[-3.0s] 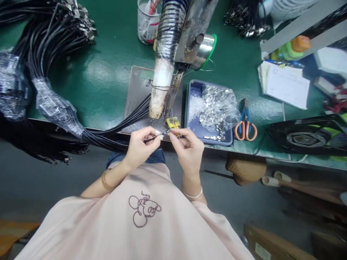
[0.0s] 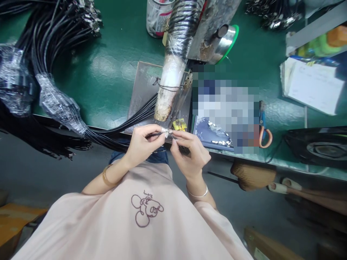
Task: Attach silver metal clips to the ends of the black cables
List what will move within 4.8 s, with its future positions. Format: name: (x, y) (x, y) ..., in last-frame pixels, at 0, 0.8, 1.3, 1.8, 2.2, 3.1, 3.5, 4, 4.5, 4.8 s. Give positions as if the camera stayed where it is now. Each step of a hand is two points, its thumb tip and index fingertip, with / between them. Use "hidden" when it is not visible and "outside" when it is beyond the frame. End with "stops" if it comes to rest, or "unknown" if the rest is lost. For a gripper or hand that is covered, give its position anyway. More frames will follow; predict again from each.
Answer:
black cable: (153, 135) (154, 135) (152, 136) (129, 145) (142, 152) hidden hidden hidden hidden hidden
black cable: hidden hidden hidden hidden (145, 110) (145, 150) (151, 134) (153, 140) stops
silver metal clip: (170, 134) (169, 131) (169, 133) (161, 150) (167, 155) hidden hidden hidden hidden hidden
silver metal clip: hidden hidden hidden hidden hidden (224, 131) (183, 146) (170, 135) stops
left hand: (165, 134)/(167, 137) (165, 131)/(168, 133) (164, 134)/(165, 137) (160, 155)/(158, 154) (146, 121)/(152, 118) (160, 157)/(155, 159) (167, 140)/(164, 139) (170, 144)/(165, 145) (167, 141)/(166, 143) (168, 142)/(165, 144)
right hand: (172, 139)/(173, 145) (172, 135)/(170, 138) (172, 138)/(171, 143) (236, 143)/(238, 142) (226, 132)/(228, 136) (224, 134)/(227, 137) (191, 142)/(193, 147) (176, 137)/(174, 141) (169, 139)/(167, 141) (173, 139)/(170, 140)

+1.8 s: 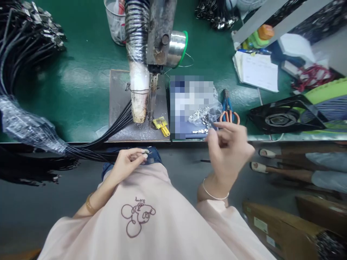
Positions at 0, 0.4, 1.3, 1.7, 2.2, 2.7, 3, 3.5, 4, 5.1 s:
black cable: (115, 155) (129, 157) hidden hidden hidden hidden hidden hidden hidden hidden
black cable: hidden (124, 117) (132, 155) (134, 138) (137, 144) (137, 145) (136, 146) (135, 142) (135, 140) (135, 145)
silver metal clip: hidden hidden (200, 122) (165, 144) (152, 136) (150, 136) (150, 135) (152, 140) (152, 136) (149, 140)
left hand: (148, 156)/(147, 156) (127, 127)/(133, 123) (147, 159)/(143, 161) (150, 141)/(148, 141) (153, 144)/(149, 146) (150, 142)/(150, 144) (151, 143)/(149, 145) (153, 141)/(150, 142) (150, 140)/(147, 140) (156, 146)/(147, 149)
right hand: (208, 131)/(209, 130) (202, 123)/(204, 126) (201, 124)/(203, 127) (171, 138)/(174, 143) (157, 137)/(156, 141) (152, 139)/(151, 142) (156, 139)/(153, 141) (157, 143)/(155, 144) (159, 141)/(157, 142) (153, 143)/(147, 144)

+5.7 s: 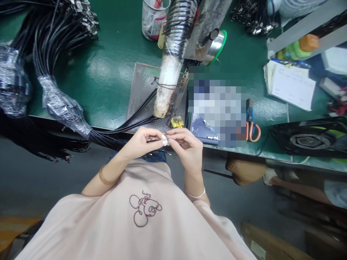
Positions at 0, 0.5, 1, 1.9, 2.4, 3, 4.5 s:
black cable: (153, 140) (153, 136) (153, 132) (154, 127) (154, 130) (155, 129) (151, 137)
silver metal clip: (166, 136) (170, 136) (169, 132) (169, 127) (169, 130) (169, 128) (168, 133)
left hand: (172, 147)/(166, 145) (166, 138)/(165, 139) (166, 133)/(166, 135) (166, 128)/(167, 128) (167, 131)/(166, 132) (166, 129)/(167, 130) (165, 136)/(165, 141)
right hand: (168, 138)/(167, 139) (176, 139)/(177, 140) (171, 136)/(170, 140) (171, 132)/(170, 136) (171, 133)/(170, 138) (171, 130)/(168, 133) (171, 133)/(171, 136)

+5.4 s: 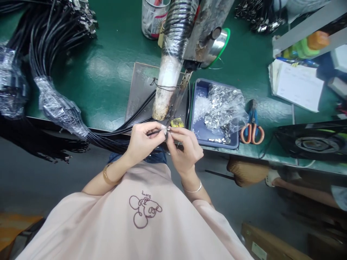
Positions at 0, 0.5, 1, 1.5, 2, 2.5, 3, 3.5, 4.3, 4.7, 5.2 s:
black cable: (153, 133) (152, 132) (153, 137) (147, 144) (147, 149) (147, 142) (152, 142) (153, 142) (149, 138) (151, 133) (152, 131)
silver metal clip: (168, 130) (167, 131) (169, 132) (167, 138) (171, 146) (166, 146) hidden hidden hidden hidden hidden
silver metal clip: hidden hidden hidden hidden hidden (202, 127) (169, 135) (168, 137) (166, 136) (167, 131) (168, 130)
left hand: (164, 132)/(167, 135) (164, 130)/(166, 134) (165, 137)/(167, 137) (163, 141)/(158, 147) (163, 147)/(165, 151) (164, 148)/(162, 149) (161, 141)/(159, 144) (160, 141)/(158, 144) (164, 141)/(161, 144) (165, 134)/(166, 135) (164, 131)/(166, 133)
right hand: (169, 133)/(167, 136) (169, 134)/(167, 138) (171, 134)/(169, 138) (176, 139)/(176, 141) (199, 136)/(194, 137) (200, 128)/(203, 132) (171, 136)/(170, 136) (171, 138)/(168, 138) (196, 141)/(197, 136) (172, 136)/(171, 141) (172, 135)/(171, 139)

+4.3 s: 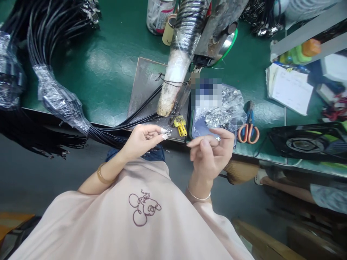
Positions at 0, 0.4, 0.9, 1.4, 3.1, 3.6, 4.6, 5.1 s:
black cable: (152, 134) (155, 129) (156, 127) (156, 138) hidden hidden hidden hidden
black cable: hidden hidden hidden hidden (142, 101) (143, 106) (153, 140) (155, 133)
silver metal clip: hidden hidden hidden hidden (213, 124) (229, 127) (217, 126) (174, 130)
left hand: (168, 137)/(165, 140) (169, 130)/(170, 131) (169, 127)/(170, 129) (169, 139)/(168, 145) (140, 103)/(136, 97) (148, 104)/(149, 101) (165, 137)/(164, 141) (172, 135)/(168, 138)
right hand: (200, 138)/(201, 133) (176, 133)/(175, 137) (176, 131)/(175, 135) (178, 137)/(177, 140) (215, 125)/(217, 128) (229, 129)/(230, 131) (224, 132)/(224, 137) (177, 133)/(175, 136)

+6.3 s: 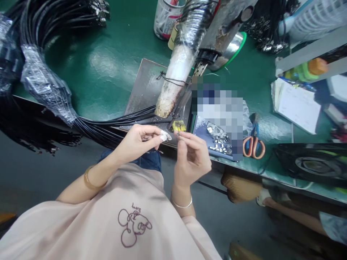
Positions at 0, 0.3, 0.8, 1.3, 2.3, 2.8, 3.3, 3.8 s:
black cable: (149, 136) (149, 134) (151, 131) stops
silver metal clip: (169, 137) (170, 135) (170, 132) (170, 129) stops
left hand: (167, 139)/(165, 143) (167, 137)/(166, 140) (168, 133)/(167, 139) (168, 130)/(169, 133) (167, 131)/(168, 134) (166, 131)/(168, 134) stops
right hand: (178, 141)/(177, 139) (175, 142)/(174, 142) (172, 137)/(172, 141) (172, 133)/(170, 139) (171, 133)/(170, 138) (170, 136)/(169, 143) (172, 134)/(170, 138) (171, 134)/(169, 138)

